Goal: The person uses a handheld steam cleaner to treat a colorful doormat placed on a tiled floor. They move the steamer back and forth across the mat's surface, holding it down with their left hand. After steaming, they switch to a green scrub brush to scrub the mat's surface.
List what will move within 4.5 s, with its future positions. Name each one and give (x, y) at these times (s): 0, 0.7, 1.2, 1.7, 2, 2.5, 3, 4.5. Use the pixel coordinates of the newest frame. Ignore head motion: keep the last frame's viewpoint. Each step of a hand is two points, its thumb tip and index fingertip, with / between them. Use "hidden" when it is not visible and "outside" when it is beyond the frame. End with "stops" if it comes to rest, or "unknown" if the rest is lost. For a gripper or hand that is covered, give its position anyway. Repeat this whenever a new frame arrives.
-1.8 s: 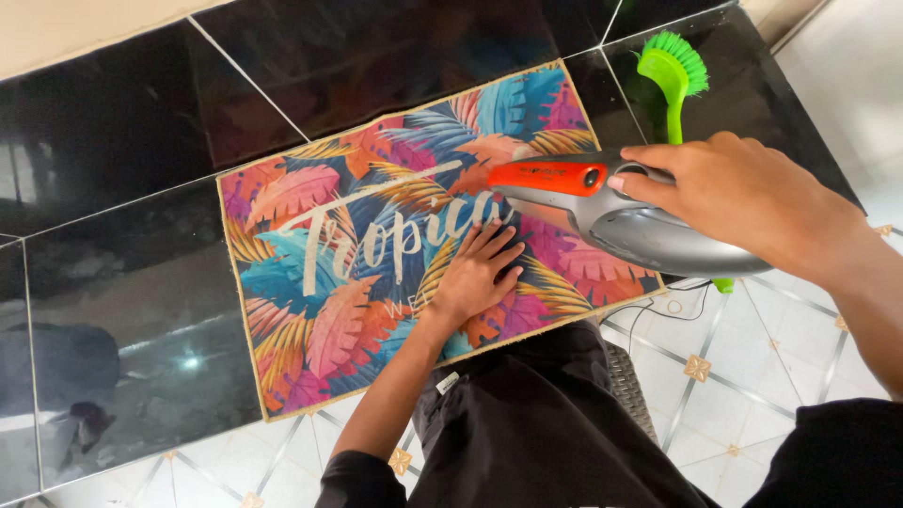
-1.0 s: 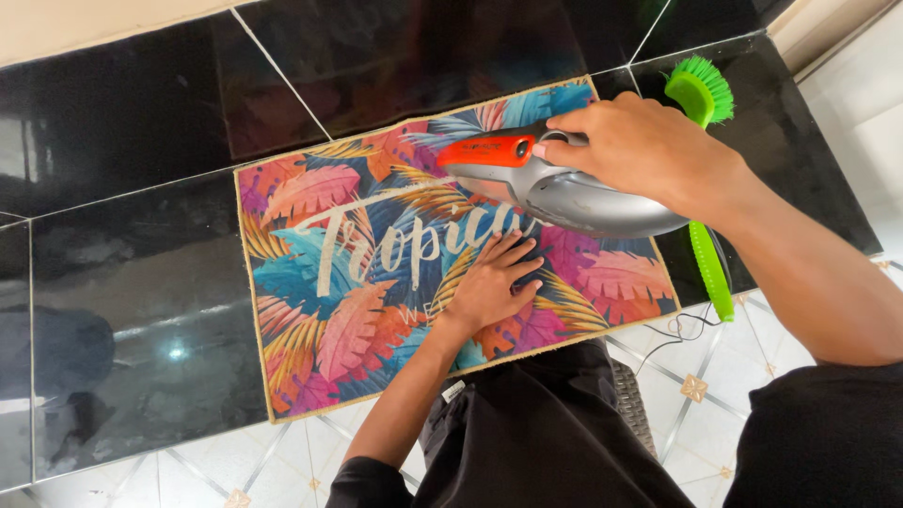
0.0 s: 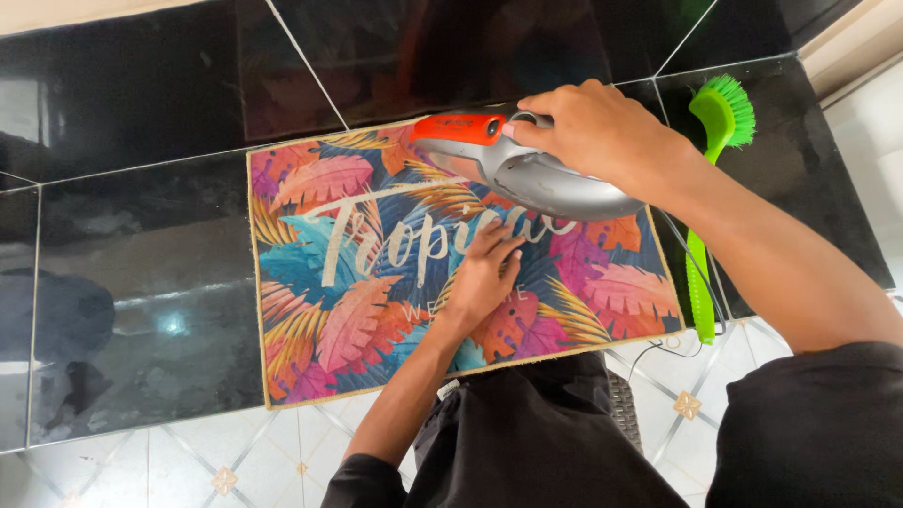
silver and orange handheld cleaner: (519, 162) (669, 162) (702, 161) (616, 163) (572, 156) (480, 151) (430, 149) (547, 184)
left hand: (517, 256)/(520, 239) (497, 252)/(496, 232) (500, 251)/(498, 232) (501, 253)/(500, 232) (499, 251)/(498, 231) stops
right hand: (513, 128)/(524, 112) (679, 126)/(689, 119) (706, 117)/(717, 110) (617, 124)/(620, 109) (566, 123)/(573, 104) (466, 119)/(472, 100) (409, 118)/(416, 95) (535, 156)/(535, 143)

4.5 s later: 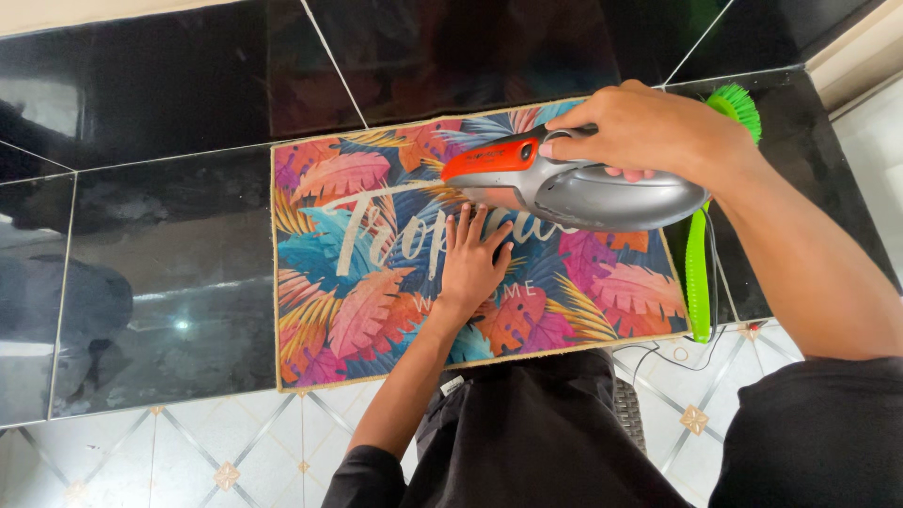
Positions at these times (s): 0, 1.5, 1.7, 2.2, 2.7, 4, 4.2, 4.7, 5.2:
silver and orange handheld cleaner: (562, 181) (480, 179) (452, 179) (398, 173) (403, 177) (506, 180) (538, 169) (477, 179) (385, 190)
left hand: (510, 246)/(509, 226) (510, 249)/(517, 221) (510, 248)/(515, 223) (511, 246)/(516, 222) (369, 262)/(364, 245) (357, 262)/(355, 247) stops
right hand: (551, 152)/(551, 141) (465, 145)/(474, 129) (433, 149)/(442, 129) (372, 143)/(380, 131) (378, 146)/(388, 130) (493, 145)/(502, 131) (527, 126)/(542, 123) (455, 147)/(464, 132) (355, 158)/(365, 144)

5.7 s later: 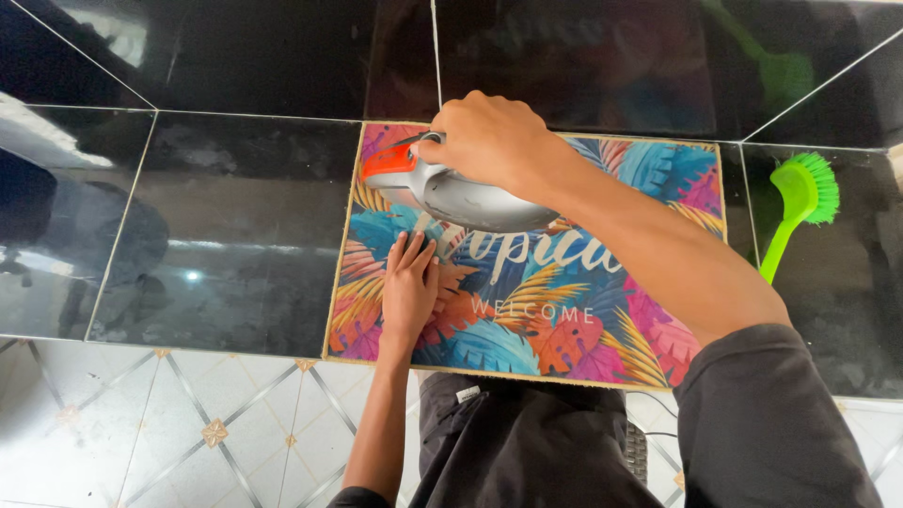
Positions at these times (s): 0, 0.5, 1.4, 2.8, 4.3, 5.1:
silver and orange handheld cleaner: (446, 185) (435, 144) (516, 184) (624, 208) (438, 209) (445, 267)
left hand: (433, 258)/(432, 243) (429, 258)/(428, 243) (428, 258)/(424, 243) (430, 260)/(426, 244) (440, 286)/(440, 275) (450, 309)/(453, 299)
right hand: (424, 150)/(444, 147) (406, 101)/(431, 99) (506, 147)/(504, 144) (617, 179)/(622, 161) (418, 192)/(413, 170) (416, 248)/(417, 224)

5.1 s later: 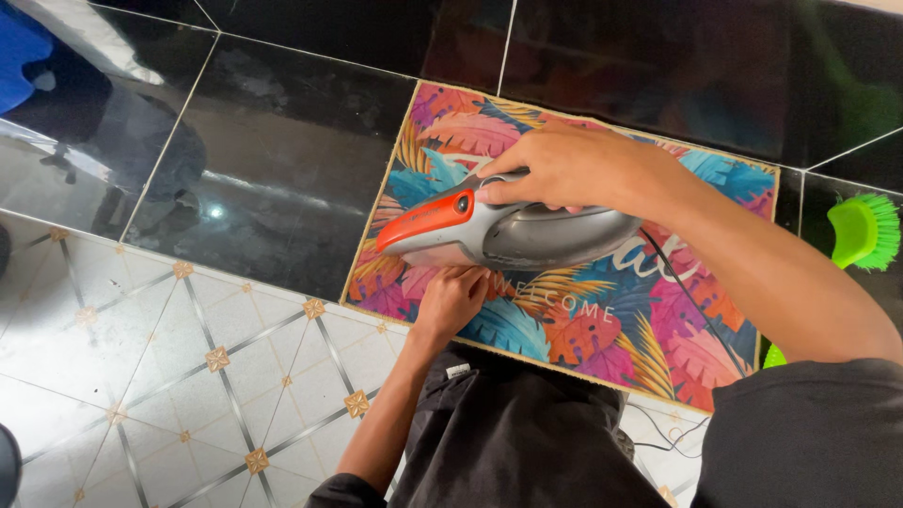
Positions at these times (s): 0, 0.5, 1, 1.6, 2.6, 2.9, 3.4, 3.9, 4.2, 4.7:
silver and orange handheld cleaner: (499, 227) (541, 169) (576, 160) (572, 213) (567, 288) (586, 268) (619, 182) (630, 193) (636, 257) (650, 259)
left hand: (482, 280)/(487, 272) (480, 272)/(487, 260) (408, 223)/(408, 208) (408, 224)/(409, 211) (405, 225)/(408, 213) (407, 224)/(408, 213) (406, 221)/(407, 210) (451, 230)/(453, 213) (470, 234)/(471, 217) (472, 233)/(473, 218)
right hand: (477, 201)/(479, 181) (533, 131)/(538, 129) (569, 127)/(576, 109) (553, 198)/(562, 170) (566, 277)/(555, 251) (578, 246)/(581, 226) (619, 138)/(624, 140) (616, 168)/(623, 145) (636, 244)/(625, 217) (646, 230)/(635, 209)

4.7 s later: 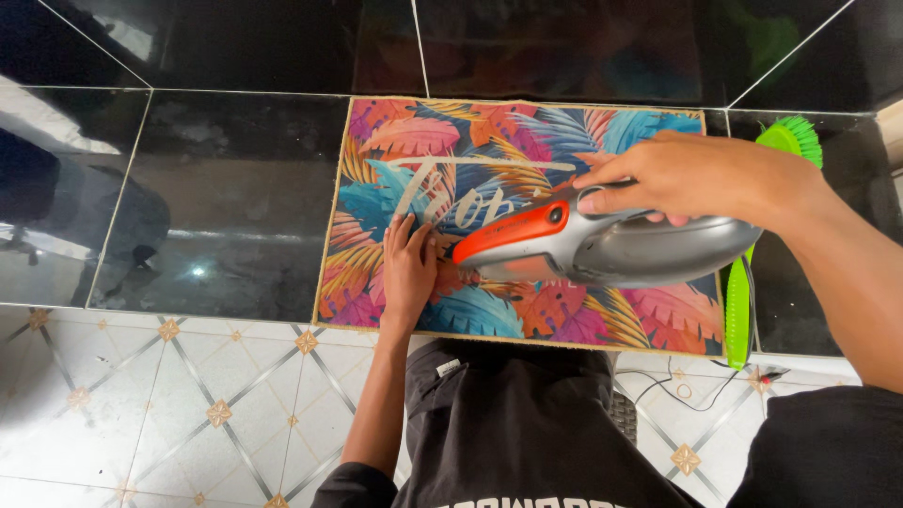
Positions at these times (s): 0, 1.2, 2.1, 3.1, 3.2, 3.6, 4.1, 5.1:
silver and orange handheld cleaner: (597, 234) (611, 236) (642, 206) (659, 224) (658, 238) (661, 278) (670, 325) (651, 200)
left hand: (430, 240)/(428, 223) (434, 243)/(429, 226) (435, 243)/(429, 226) (438, 244)/(431, 226) (437, 244)/(430, 228) (473, 255)/(474, 236) (507, 259)/(500, 224) (479, 247)/(472, 219)
right hand: (586, 209)/(574, 188) (606, 226)/(596, 199) (639, 169)/(642, 163) (651, 207)/(654, 183) (658, 227)/(661, 199) (664, 274)/(665, 243) (680, 318)/(668, 288) (654, 163)/(667, 151)

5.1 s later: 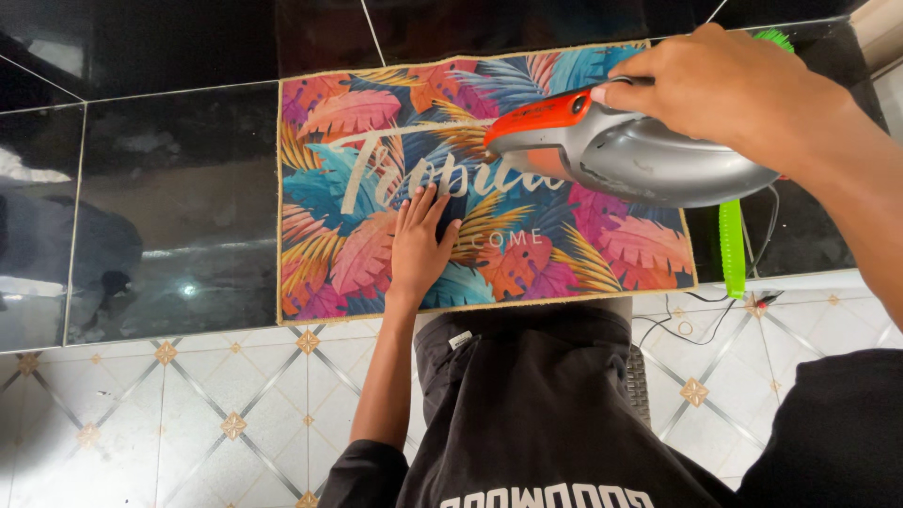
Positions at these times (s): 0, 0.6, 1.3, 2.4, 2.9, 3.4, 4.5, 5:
silver and orange handheld cleaner: (621, 143) (623, 155) (651, 253) (666, 111) (674, 142) (678, 225) (703, 288) (642, 222)
left hand: (457, 222)/(445, 194) (451, 219)/(444, 197) (448, 219)/(442, 197) (445, 216)/(439, 195) (445, 217)/(443, 197) (445, 220)/(442, 202) (542, 254)/(533, 213) (550, 244)/(538, 207)
right hand: (617, 102)/(631, 87) (601, 123)/(603, 111) (659, 264)/(644, 225) (662, 56)/(678, 53) (672, 108)/(678, 88) (686, 221)/(683, 197) (744, 294)/(736, 251) (689, 246)/(690, 203)

